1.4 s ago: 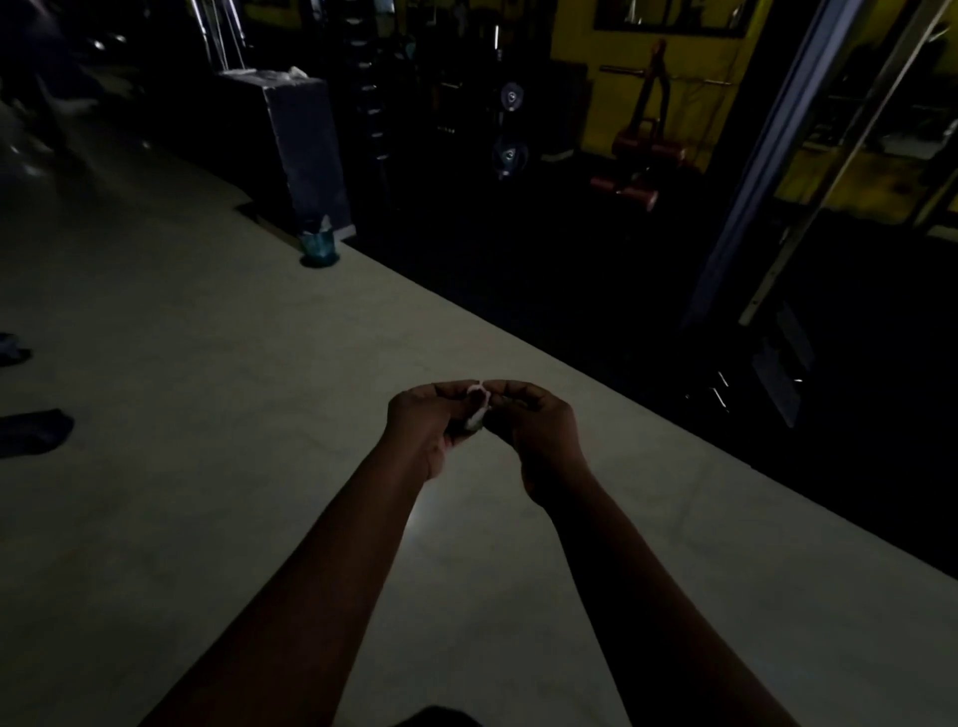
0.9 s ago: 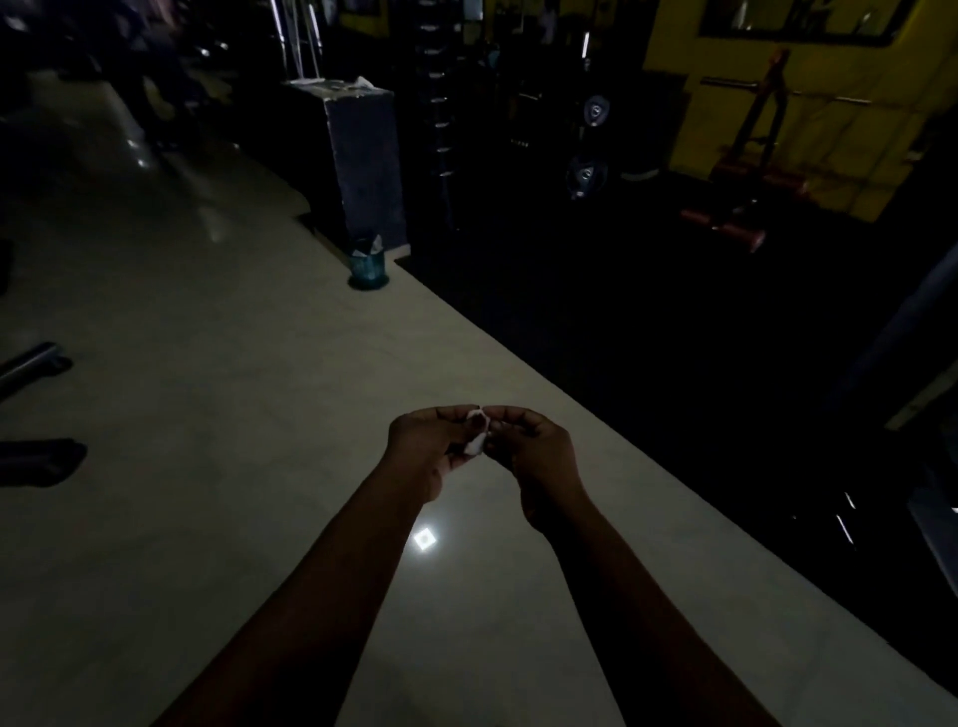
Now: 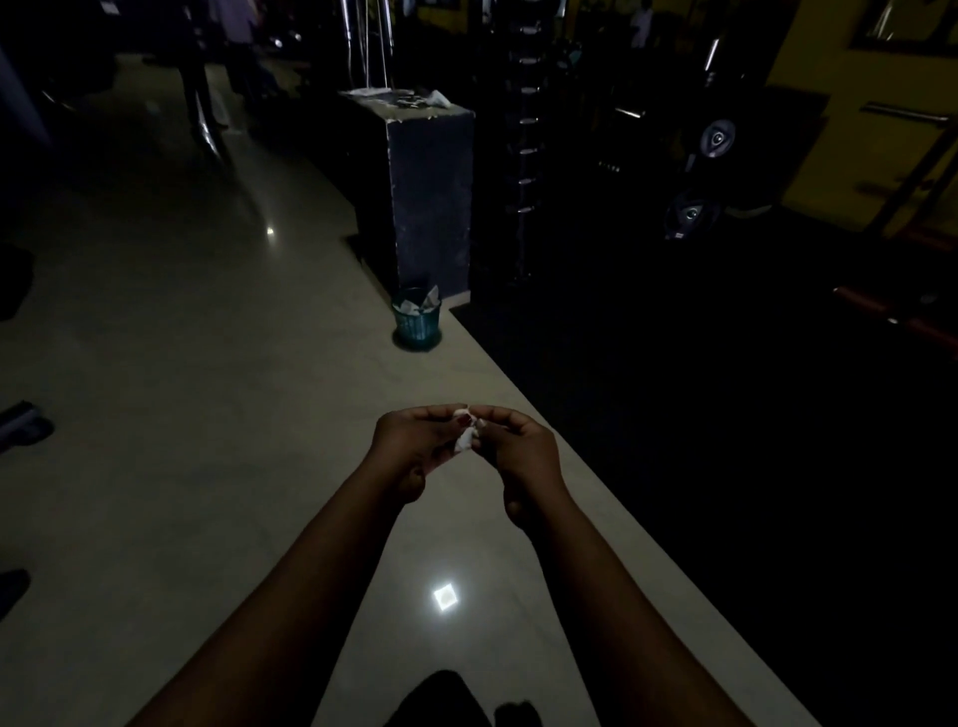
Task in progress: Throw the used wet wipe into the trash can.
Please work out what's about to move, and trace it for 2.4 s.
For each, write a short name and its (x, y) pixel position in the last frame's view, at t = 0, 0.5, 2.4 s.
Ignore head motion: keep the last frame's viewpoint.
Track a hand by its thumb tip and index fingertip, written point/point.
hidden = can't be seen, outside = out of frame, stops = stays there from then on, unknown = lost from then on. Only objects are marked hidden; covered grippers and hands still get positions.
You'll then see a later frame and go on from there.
crumpled white wet wipe: (465, 430) (421, 257) (403, 249)
left hand: (465, 422)/(466, 416) (420, 245)/(421, 244) (398, 247)/(401, 254)
right hand: (478, 427)/(471, 416) (426, 252)/(420, 242) (406, 245)/(406, 240)

